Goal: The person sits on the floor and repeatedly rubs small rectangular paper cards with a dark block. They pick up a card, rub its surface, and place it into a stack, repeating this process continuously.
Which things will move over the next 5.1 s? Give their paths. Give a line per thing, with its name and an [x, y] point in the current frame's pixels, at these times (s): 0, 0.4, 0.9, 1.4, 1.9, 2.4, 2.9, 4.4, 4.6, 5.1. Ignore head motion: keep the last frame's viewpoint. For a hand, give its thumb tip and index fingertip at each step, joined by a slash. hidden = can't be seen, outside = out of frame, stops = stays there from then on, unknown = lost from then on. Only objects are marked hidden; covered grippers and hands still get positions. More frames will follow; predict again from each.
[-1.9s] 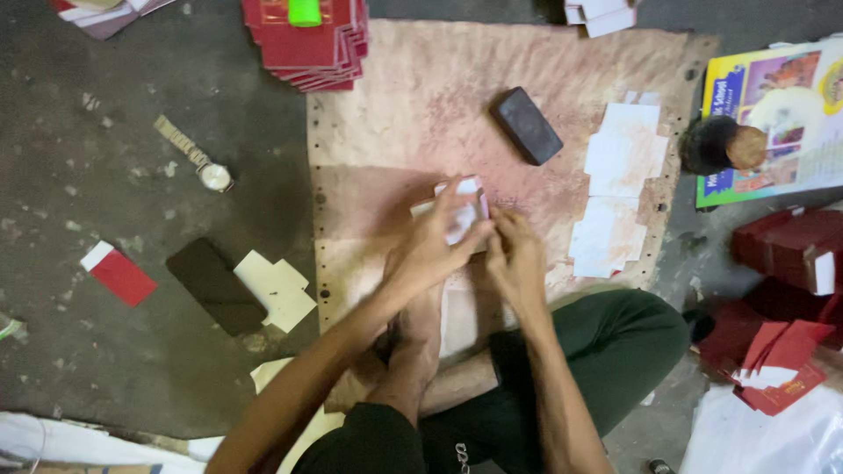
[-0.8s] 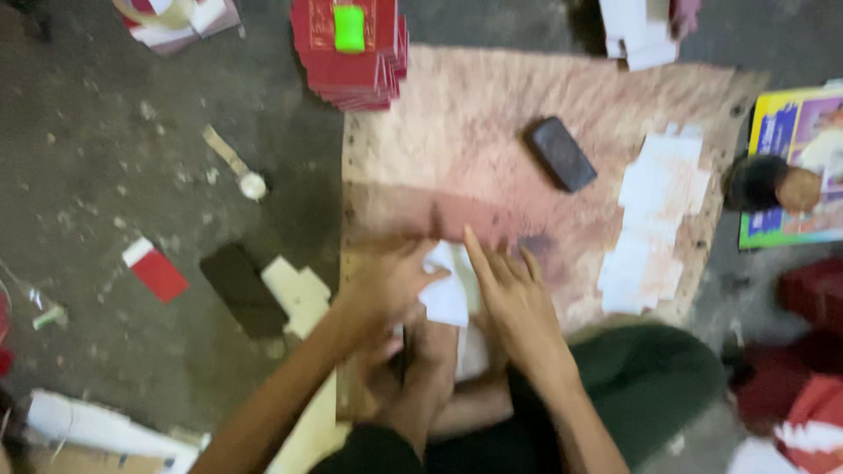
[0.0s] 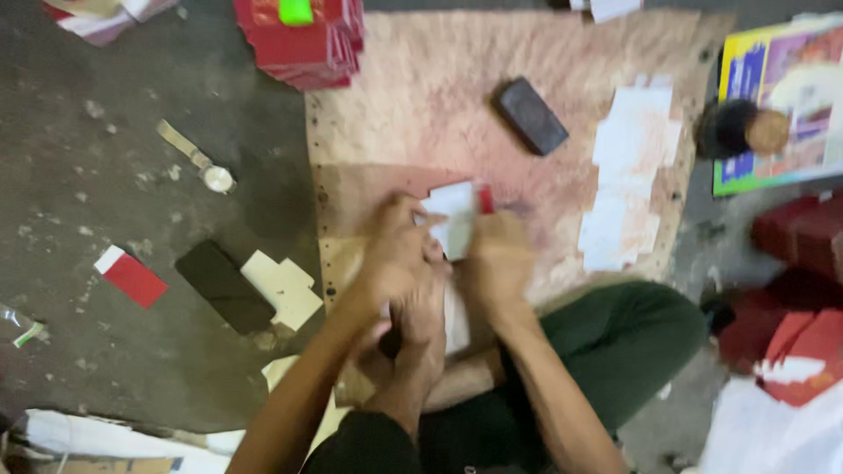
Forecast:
dark rectangular block: [532, 116] [532, 116] [532, 116] [532, 116] [532, 116] [532, 116] [532, 116] [476, 165] [481, 216] [461, 207]
bunch of red-and-white die-cut cards: [456, 219] [454, 227] [433, 232] [445, 240] [450, 223] [460, 220] [461, 226] [442, 234] [444, 236] [433, 224]
left hand: [455, 268]/[449, 237] [446, 235]/[440, 224] [444, 253]/[437, 237] [467, 223]/[453, 197] [460, 235]/[447, 214] [470, 217]/[450, 196] [479, 228]/[452, 198] [458, 296]/[455, 242] [457, 301]/[459, 244] [453, 306]/[451, 250]
right hand: [478, 245]/[484, 233] [449, 251]/[449, 237] [452, 262]/[444, 225] [497, 244]/[483, 213] [517, 171]/[522, 175] [652, 162]/[612, 173] [476, 230]/[480, 233] [480, 156]/[508, 125] [486, 224]/[512, 197] [480, 222]/[507, 195]

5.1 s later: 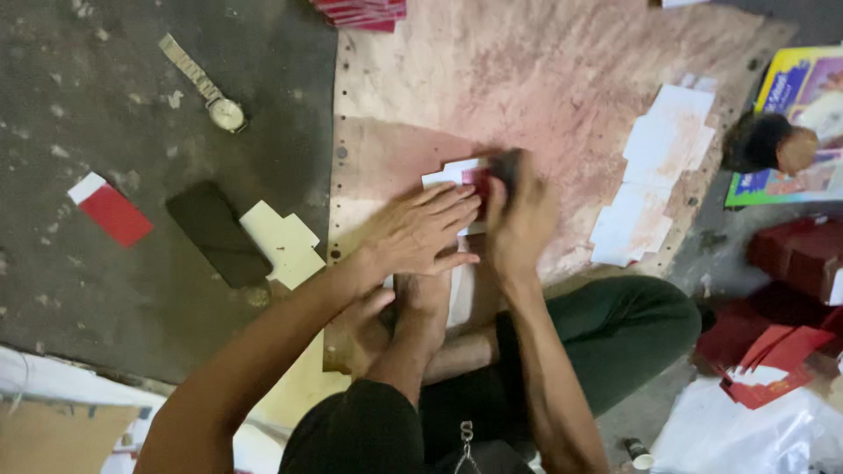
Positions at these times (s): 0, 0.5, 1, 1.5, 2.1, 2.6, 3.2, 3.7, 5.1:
dark rectangular block: [504, 178] [516, 197] [600, 129] stops
bunch of red-and-white die-cut cards: [460, 192] [463, 210] [481, 196] outside outside stops
bunch of red-and-white die-cut cards: hidden hidden hidden hidden outside [535, 76] [499, 222] [459, 268] [451, 224]
left hand: [472, 279]/[474, 222] [461, 262]/[458, 218] [506, 229]/[460, 175] [329, 74]/[308, 42] outside [425, 89]/[384, 52] [476, 229]/[482, 200] [412, 283]/[448, 253] [470, 236]/[460, 229]
right hand: [514, 196]/[548, 171] [503, 204]/[536, 174] [564, 152]/[580, 130] [646, 25]/outside outside [519, 140]/[535, 120] [515, 226]/[545, 188] [495, 279]/[505, 232] [468, 247]/[468, 239]

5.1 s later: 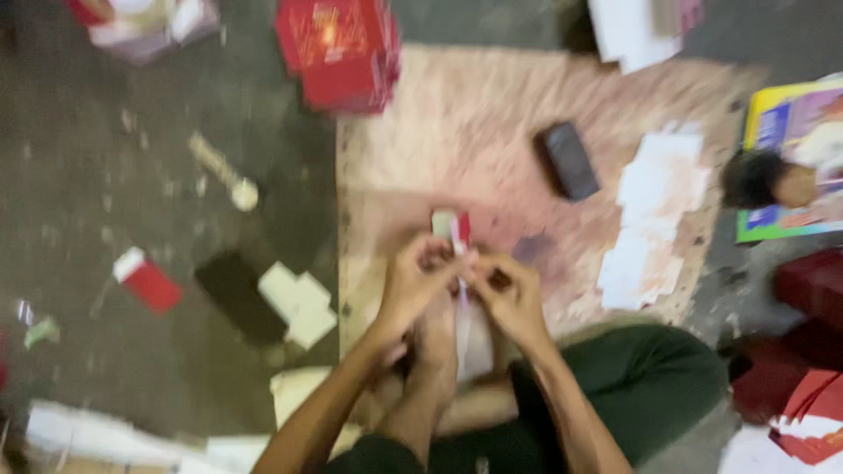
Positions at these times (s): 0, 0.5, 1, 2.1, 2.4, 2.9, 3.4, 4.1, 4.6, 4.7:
dark rectangular block: [569, 161] [569, 161] [569, 161] [569, 161] [569, 161] [569, 161] [569, 161] [594, 113] [523, 224] [507, 207]
bunch of red-and-white die-cut cards: [452, 241] [469, 218] [475, 221] [474, 236] [454, 235] [450, 211] [483, 250] [494, 209] [475, 229] [478, 223]
left hand: [468, 251]/[461, 246] [466, 232]/[453, 213] [477, 287]/[508, 244] [488, 281]/[514, 236] [482, 338]/[484, 296] [473, 309]/[477, 254] [501, 297]/[525, 236] [503, 271]/[527, 200] [482, 285]/[477, 222] [482, 280]/[481, 216]
right hand: [470, 263]/[470, 255] [478, 251]/[487, 217] [511, 250]/[513, 217] [675, 210]/[691, 177] [573, 197]/[578, 177] [512, 210]/[513, 208] [500, 289]/[512, 262] [557, 133]/[616, 96] [521, 219]/[545, 190] [513, 214]/[536, 186]

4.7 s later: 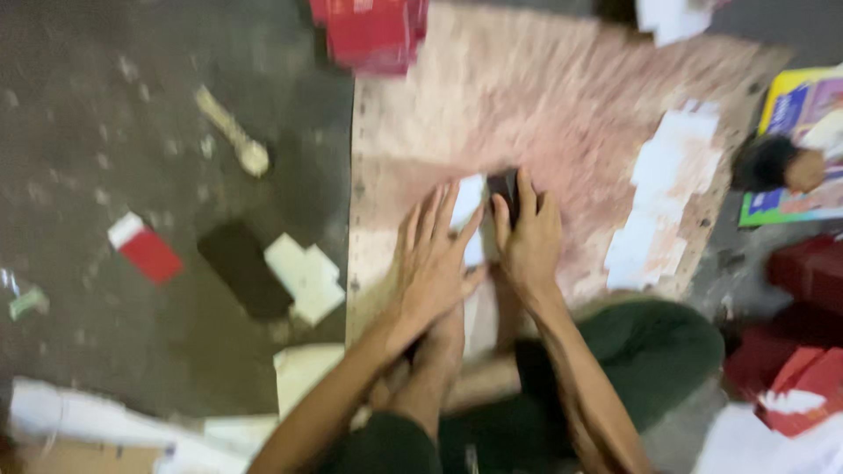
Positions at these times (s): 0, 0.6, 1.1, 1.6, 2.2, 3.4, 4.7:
dark rectangular block: [507, 196] [491, 219] [560, 162] stops
bunch of red-and-white die-cut cards: [474, 217] [476, 214] [481, 261] [480, 255] [500, 277] [455, 254] [449, 255]
left hand: [480, 275]/[478, 210] [466, 268]/[439, 216] [484, 240]/[492, 211] [469, 259]/[453, 217] [473, 274]/[488, 252] [420, 292]/[450, 257] [430, 262]/[419, 253]
right hand: [508, 209]/[530, 181] [475, 239]/[490, 209] [507, 241]/[518, 216] [499, 247]/[500, 228] [513, 276]/[566, 241] [484, 279]/[493, 252] [459, 277]/[458, 244]

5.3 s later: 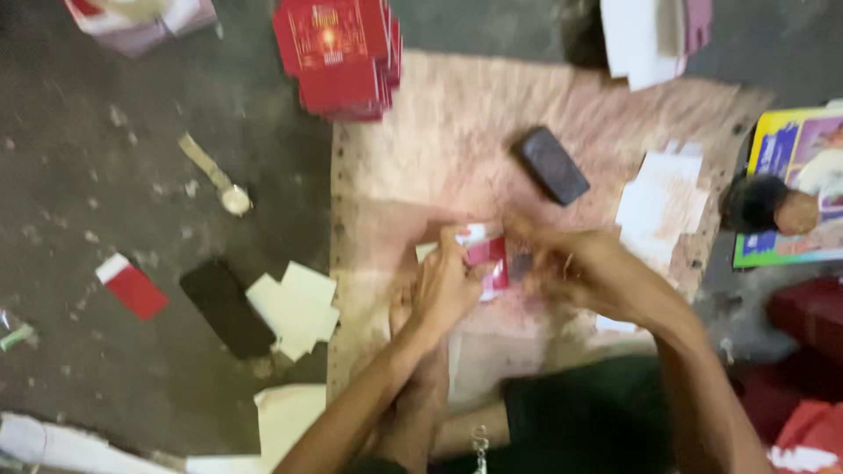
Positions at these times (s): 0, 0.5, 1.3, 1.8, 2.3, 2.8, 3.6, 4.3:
dark rectangular block: [553, 166] [553, 166] [553, 166] [553, 166] [553, 166] [553, 166] [494, 229] [498, 242]
bunch of red-and-white die-cut cards: [472, 261] [465, 249] [476, 247] [462, 253] [471, 262] [474, 241] [466, 241] [465, 255]
left hand: [491, 252]/[467, 214] [480, 267]/[456, 230] [494, 239]/[470, 205] [470, 288]/[496, 255] [477, 326]/[500, 269] [474, 311]/[497, 261] [476, 308]/[480, 265] [476, 308]/[473, 257]
right hand: [542, 283]/[505, 239] [518, 250]/[518, 226] [539, 200]/[530, 211] [476, 271]/[496, 259] [543, 210]/[536, 232] [563, 259]/[601, 228] [507, 234]/[536, 213] [514, 227]/[537, 204]

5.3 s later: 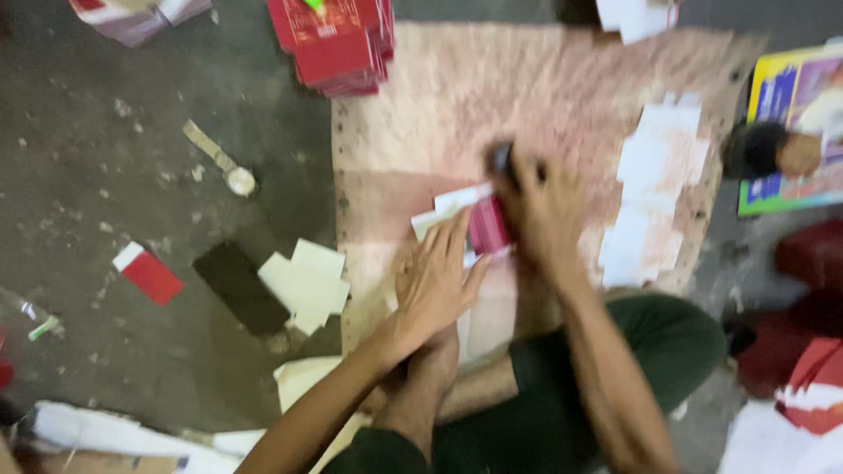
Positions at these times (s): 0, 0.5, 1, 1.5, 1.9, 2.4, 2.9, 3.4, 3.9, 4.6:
dark rectangular block: [511, 169] [548, 145] stops
bunch of red-and-white die-cut cards: [468, 225] [492, 311] [463, 290] [458, 284] [461, 273] [489, 237] [452, 239] [457, 216] [463, 237] [473, 241]
left hand: [480, 266]/[458, 217] [483, 293]/[500, 252] [425, 319]/[438, 284] [427, 292]/[454, 268] [425, 305]/[448, 271] [461, 258]/[472, 225] [457, 248]/[453, 242] [438, 241]/[432, 233] [485, 240]/[469, 231] [493, 224]/[479, 200]
right hand: [494, 183]/[516, 146] [519, 297]/[503, 283] [487, 316]/[508, 231] [481, 307]/[463, 233] [487, 306]/[519, 248] [509, 237]/[522, 228] [456, 268]/[456, 254] [470, 257]/[466, 223] [502, 255]/[489, 217] [504, 195]/[512, 176]

